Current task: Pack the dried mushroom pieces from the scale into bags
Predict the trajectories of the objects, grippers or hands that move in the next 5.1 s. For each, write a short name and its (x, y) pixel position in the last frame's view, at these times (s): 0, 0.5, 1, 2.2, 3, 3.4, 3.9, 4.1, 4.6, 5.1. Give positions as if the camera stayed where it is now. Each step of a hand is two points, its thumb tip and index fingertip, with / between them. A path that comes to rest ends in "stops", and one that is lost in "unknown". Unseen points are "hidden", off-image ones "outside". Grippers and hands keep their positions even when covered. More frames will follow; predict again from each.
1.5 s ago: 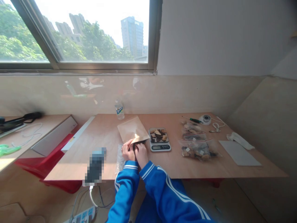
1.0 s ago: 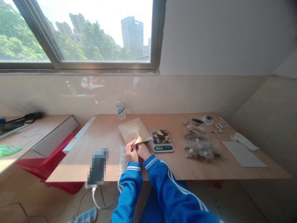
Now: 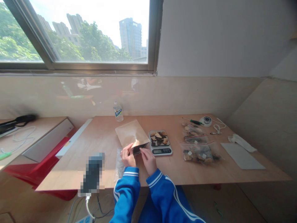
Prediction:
brown paper pouch: (132, 135) (132, 135) (133, 134) (127, 130) stops
clear zip bag: (119, 164) (119, 164) (119, 164) (119, 164) (132, 162) (148, 163) (146, 160) (146, 160) (153, 165) (158, 168)
dark dried mushroom piece: hidden hidden hidden hidden hidden hidden hidden (161, 141) (167, 141) (168, 137)
left hand: (132, 148)/(132, 145) (132, 147)/(132, 145) (133, 147)/(132, 145) (125, 137)/(122, 136) (136, 159)/(135, 161) (138, 159)/(137, 162) (138, 157)/(136, 159) (137, 156)/(136, 159) (143, 158)/(141, 160) (150, 157)/(147, 159)
right hand: (144, 153)/(139, 149) (160, 139)/(156, 136) (160, 153)/(155, 155) (150, 162)/(145, 166) (149, 160)/(146, 158) (157, 157)/(155, 162) (160, 140)/(162, 136) (161, 141)/(162, 138) (166, 140)/(166, 139) (168, 135)/(168, 136)

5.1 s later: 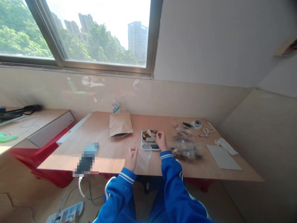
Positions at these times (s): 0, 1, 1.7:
clear zip bag: (143, 158) (137, 153) (137, 155)
dark dried mushroom piece: (158, 135) (133, 146) (134, 148)
left hand: (138, 149)/(136, 152) (129, 147)/(128, 149) (130, 148)/(129, 150)
right hand: (158, 134)/(158, 134) (157, 136)/(157, 135) (145, 138)/(143, 136)

